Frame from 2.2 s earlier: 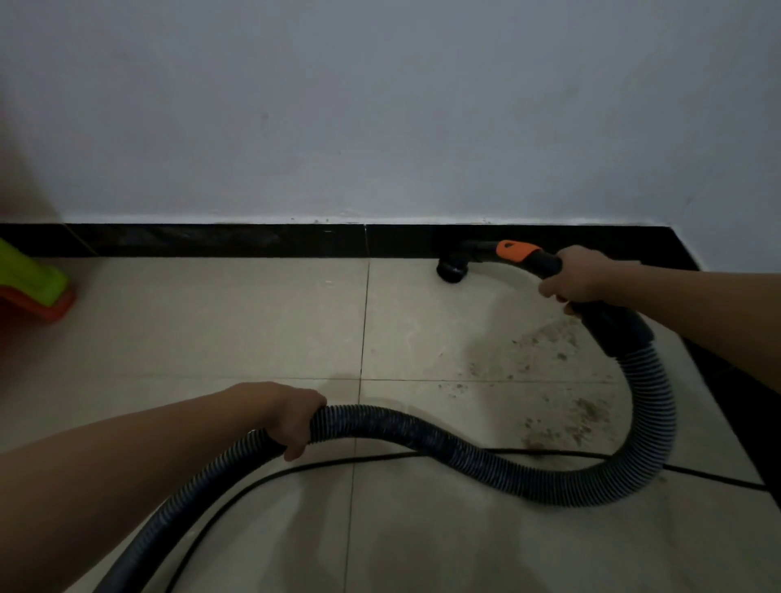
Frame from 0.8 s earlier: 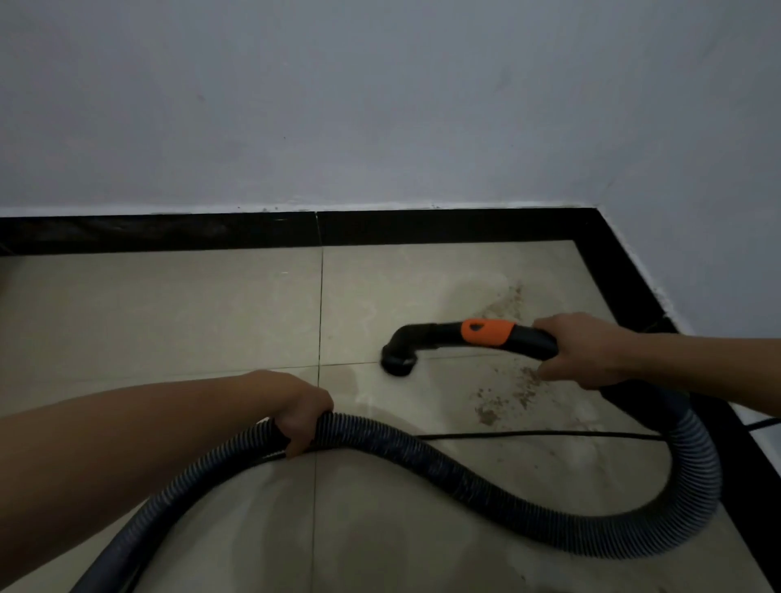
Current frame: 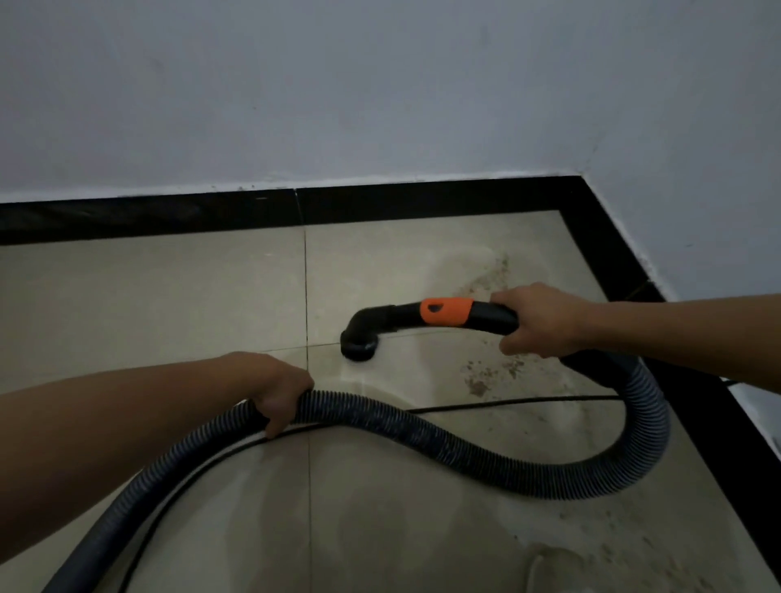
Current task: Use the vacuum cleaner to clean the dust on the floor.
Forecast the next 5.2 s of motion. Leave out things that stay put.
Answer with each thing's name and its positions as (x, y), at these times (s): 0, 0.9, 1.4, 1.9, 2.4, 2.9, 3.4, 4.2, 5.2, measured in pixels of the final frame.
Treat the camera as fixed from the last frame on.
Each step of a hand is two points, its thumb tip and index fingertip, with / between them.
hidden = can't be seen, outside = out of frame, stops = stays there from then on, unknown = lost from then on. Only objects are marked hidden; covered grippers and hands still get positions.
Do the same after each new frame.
black vacuum hose and nozzle handle with orange collar: (447, 312) (493, 256) (601, 172) (578, 185) (550, 138) (415, 152) (410, 133) (371, 291) (482, 232)
left hand: (273, 438)/(296, 407) (329, 430)/(335, 413) outside/(210, 535) (453, 83)/(451, 171) (508, 75)/(494, 100) (424, 105)/(412, 138) (445, 123)/(435, 142) (398, 278)/(383, 284) (396, 264)/(400, 255)
right hand: (505, 345)/(502, 329) (520, 297)/(529, 294) (653, 263)/(685, 235) (693, 232)/(686, 217) (754, 269)/(739, 254) (503, 230)/(543, 233) (423, 214)/(476, 242) (388, 371)/(404, 360) (467, 282)/(482, 283)

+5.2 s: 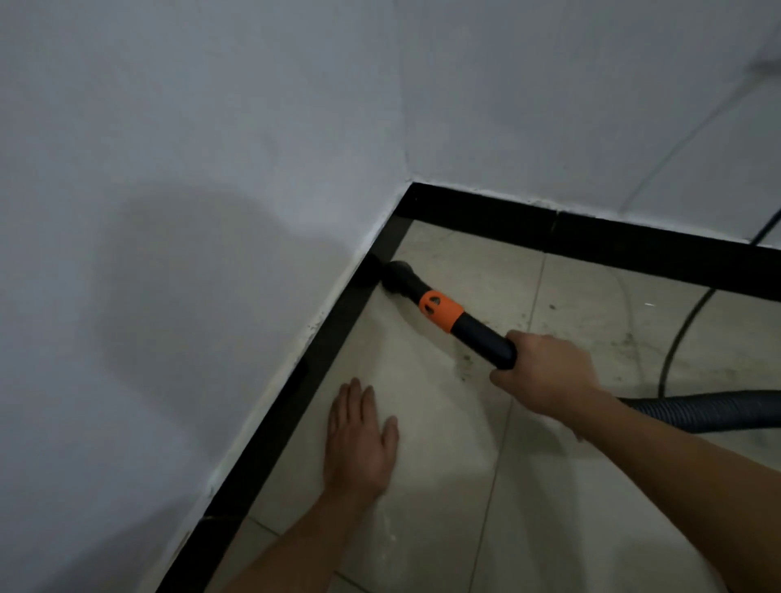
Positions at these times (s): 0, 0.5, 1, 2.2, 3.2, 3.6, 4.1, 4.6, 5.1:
black vacuum hose and nozzle handle with orange collar: (441, 311) (447, 245) (569, 281) (498, 292) (585, 327) (533, 306) (601, 302) (624, 399) (610, 414)
right hand: (491, 368)/(503, 354) (483, 298)/(498, 288) (606, 355)/(627, 342) (546, 355)/(560, 338) (632, 417)/(638, 410) (579, 384)/(587, 376) (644, 391)/(653, 386) (712, 510)/(722, 500) (698, 520)/(704, 506)

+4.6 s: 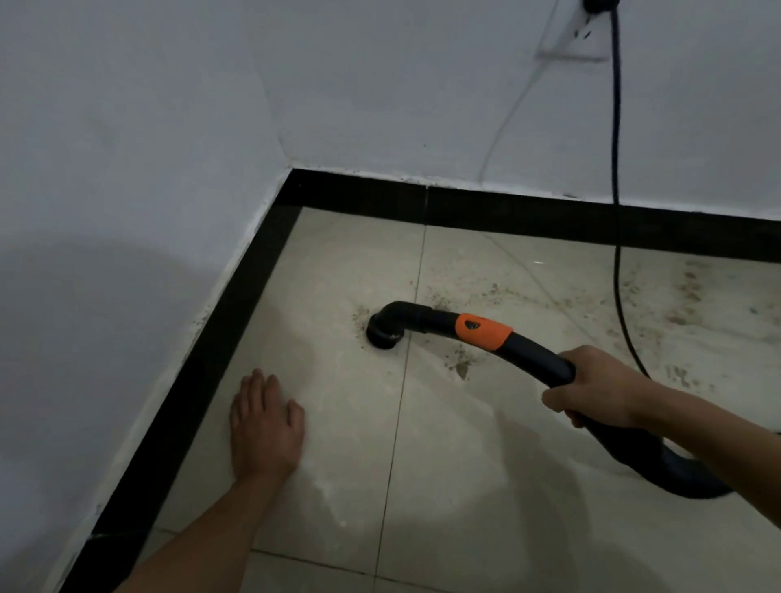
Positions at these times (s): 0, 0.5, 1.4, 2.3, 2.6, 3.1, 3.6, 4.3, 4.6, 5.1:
black vacuum hose and nozzle handle with orange collar: (483, 333) (475, 348) (402, 291) (383, 277) (507, 362) (608, 432) (550, 391) (542, 357) (514, 335) (487, 310)
left hand: (290, 404)/(270, 390) (290, 404)/(271, 389) (291, 406)/(273, 389) (284, 406)/(268, 388) (288, 407)/(267, 395) (367, 395)/(350, 380) (366, 393)/(351, 378) stops
right hand: (547, 402)/(553, 393) (539, 413)/(542, 401) (432, 354)/(451, 347) (426, 332)/(434, 324) (574, 418)/(580, 404) (691, 482)/(713, 473) (614, 441)/(628, 432) (601, 407)/(616, 398) (569, 391)/(583, 383) (542, 357)/(554, 349)

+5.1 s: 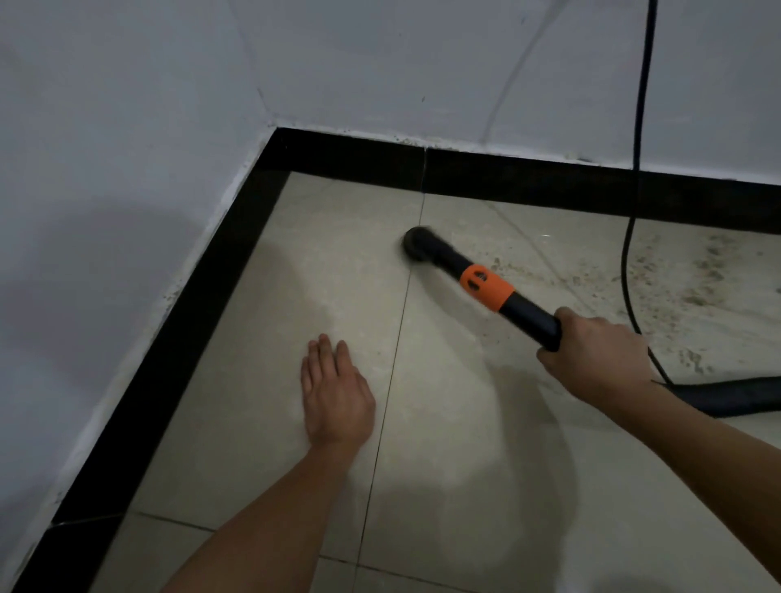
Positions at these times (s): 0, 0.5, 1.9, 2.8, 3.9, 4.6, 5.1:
black vacuum hose and nozzle handle with orange collar: (487, 287) (496, 264) (652, 341) (611, 332) (571, 262) outside (731, 555)
left hand: (351, 372)/(337, 353) (349, 372)/(337, 351) (353, 376)/(336, 356) (353, 376)/(338, 358) (351, 373)/(337, 356) (432, 384)/(422, 365) (432, 384)/(425, 363)
right hand: (545, 341)/(558, 332) (544, 322)/(563, 310) (727, 447)/(739, 452) (644, 431)/(656, 421) (605, 349)/(614, 340) outside outside

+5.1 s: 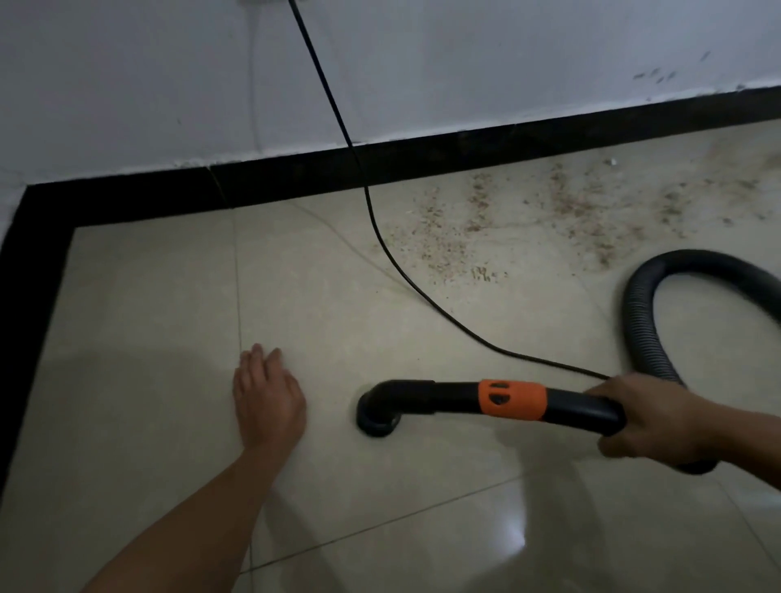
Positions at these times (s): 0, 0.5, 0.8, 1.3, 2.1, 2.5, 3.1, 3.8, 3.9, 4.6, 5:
black vacuum hose and nozzle handle with orange collar: (512, 400) (453, 372) (435, 354) (545, 346) (554, 342) (574, 314) (512, 326) (447, 258) (449, 256) (540, 303) (509, 276)
left hand: (283, 378)/(275, 362) (217, 402)/(204, 389) (226, 400)/(216, 386) (329, 348)/(318, 335) stops
right hand: (603, 449)/(600, 432) (523, 426)/(529, 413) (495, 397)/(505, 384) (609, 402)/(613, 382) (608, 408)/(612, 393) (614, 390)/(622, 380) (558, 384)/(568, 376) (489, 307)/(504, 297) (492, 305)/(507, 295) (578, 360)/(597, 353) (545, 334)/(560, 327)

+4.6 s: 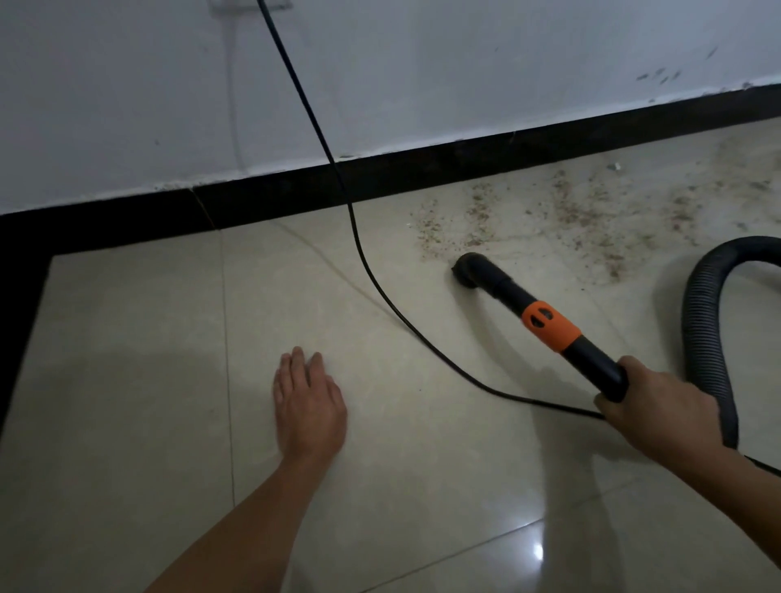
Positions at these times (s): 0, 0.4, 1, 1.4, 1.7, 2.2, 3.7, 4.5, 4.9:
black vacuum hose and nozzle handle with orange collar: (550, 326) (516, 297) (490, 273) (474, 256) (477, 225) (432, 219) (610, 304) (544, 250) (550, 219)
left hand: (322, 381)/(312, 364) (323, 379)/(312, 363) (323, 380)/(313, 363) (323, 380)/(312, 364) (323, 379)/(312, 363) (323, 379)/(313, 363) (377, 353)/(366, 333) (392, 275)/(372, 267) (391, 280)/(372, 269)
right hand: (594, 390)/(615, 382) (557, 361)/(574, 353) (531, 331)/(548, 321) (516, 311)/(532, 300) (515, 282)/(530, 271) (465, 281)/(478, 270) (634, 391)/(648, 382) (557, 317)/(573, 311) (554, 282)/(566, 275)

